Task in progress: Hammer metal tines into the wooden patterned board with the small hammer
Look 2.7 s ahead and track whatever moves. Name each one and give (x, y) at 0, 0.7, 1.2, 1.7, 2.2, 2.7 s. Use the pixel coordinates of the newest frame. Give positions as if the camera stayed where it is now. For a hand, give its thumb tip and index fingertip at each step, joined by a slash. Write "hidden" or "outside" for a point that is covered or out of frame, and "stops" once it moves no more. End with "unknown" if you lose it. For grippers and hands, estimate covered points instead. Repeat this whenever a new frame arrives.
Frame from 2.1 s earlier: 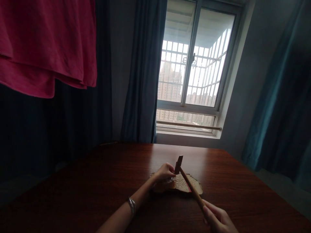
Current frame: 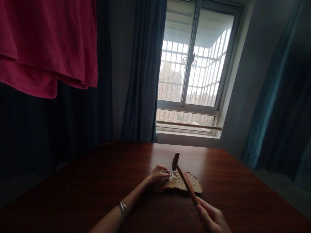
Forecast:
small wooden-handled hammer: (186, 183) (182, 185) (157, 193) (132, 193) (113, 193) (103, 197)
left hand: (171, 175)/(170, 174) (168, 175)/(169, 171) (149, 181)/(151, 190) (140, 178)/(132, 183) (122, 177)/(117, 182) (116, 179)/(111, 182)
right hand: (199, 204)/(192, 198) (195, 210)/(189, 199) (166, 228)/(160, 203) (128, 226)/(122, 216) outside/(105, 208) unknown

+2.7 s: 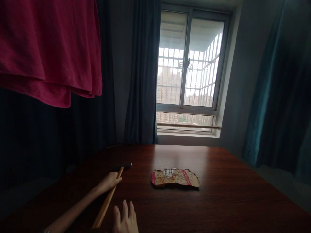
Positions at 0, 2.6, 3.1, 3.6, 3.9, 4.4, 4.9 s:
tan patterned board with red stripes: (175, 179) (171, 181) (170, 177) (171, 178) (171, 178) (172, 180) (194, 169)
left hand: (121, 177)/(117, 180) (164, 173)/(165, 173) (165, 172)/(165, 173) (166, 171)/(165, 172) (166, 168)/(167, 169) (167, 169)/(167, 170) (161, 157)/(161, 161)

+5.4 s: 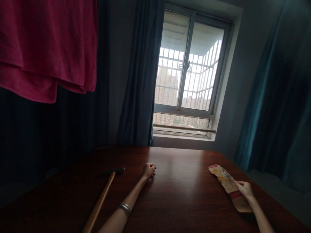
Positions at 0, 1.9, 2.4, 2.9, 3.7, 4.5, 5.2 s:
tan patterned board with red stripes: (229, 186) hidden (206, 175) (159, 168) (147, 167) stops
thin metal nail: hidden hidden hidden hidden hidden (139, 165) (133, 161)
thin metal nail: hidden hidden hidden hidden hidden (148, 165) (152, 160)
left hand: (155, 166)/(156, 169) (160, 181)/(161, 174) (157, 176)/(159, 172) (142, 169)/(141, 161) (138, 164)/(139, 163) (140, 165)/(141, 167) (137, 160)/(138, 162)

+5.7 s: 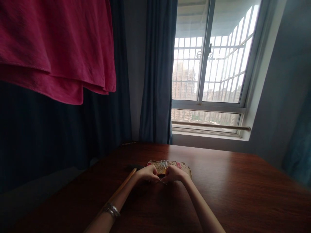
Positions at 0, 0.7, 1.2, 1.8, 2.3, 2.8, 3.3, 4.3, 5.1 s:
thin metal nail: hidden (161, 164) (159, 160) (160, 174) hidden hidden hidden hidden hidden
thin metal nail: hidden (169, 164) (168, 161) (163, 172) hidden hidden hidden hidden hidden
thin metal nail: hidden hidden hidden hidden (163, 164) (161, 162) (159, 171) (160, 177) hidden
thin metal nail: hidden hidden hidden hidden (167, 164) (167, 162) (162, 172) hidden hidden
left hand: (158, 181)/(155, 182) (161, 164)/(162, 163) (161, 159)/(161, 160) (161, 171)/(159, 172) (163, 164)/(163, 163) (163, 162)/(163, 162) (161, 170)/(161, 170) (160, 176)/(161, 173) (164, 164)/(165, 165)
right hand: (164, 183)/(167, 181) (170, 165)/(168, 166) (169, 163)/(167, 164) (166, 170)/(167, 171) (169, 165)/(167, 165) (169, 163)/(167, 164) (164, 171)/(165, 170) (168, 166)/(165, 164) (168, 164)/(166, 165)

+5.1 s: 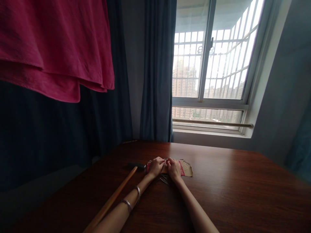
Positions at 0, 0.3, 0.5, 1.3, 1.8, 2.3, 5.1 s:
thin metal nail: (167, 162) (169, 159) (166, 163) (160, 178) hidden hidden hidden
left hand: (165, 162)/(166, 163) (165, 161)/(165, 161) (164, 162)/(164, 162) (152, 195)/(146, 191) (152, 186)/(148, 185) (152, 163)/(155, 162) (162, 160)/(162, 162)
right hand: (169, 162)/(167, 163) (169, 161)/(167, 161) (168, 163)/(168, 165) (164, 187)/(163, 185) (163, 181)/(159, 178) (167, 174)/(168, 162) (168, 173)/(170, 159)

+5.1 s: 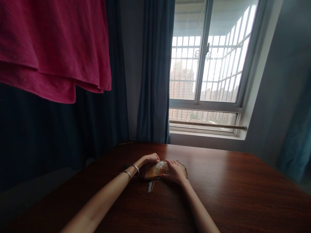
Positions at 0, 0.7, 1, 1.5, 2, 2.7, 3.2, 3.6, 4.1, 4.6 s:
tan patterned board with red stripes: (163, 171) (163, 171) (163, 170) (163, 172) (177, 171) (203, 193) (199, 193) (199, 193) (201, 194) (201, 194)
left hand: (158, 162)/(158, 163) (158, 162)/(160, 163) (158, 163)/(159, 164) (161, 162)/(163, 163) (174, 161)/(172, 166) unknown
right hand: (164, 174)/(165, 160) (168, 165)/(167, 160) stops

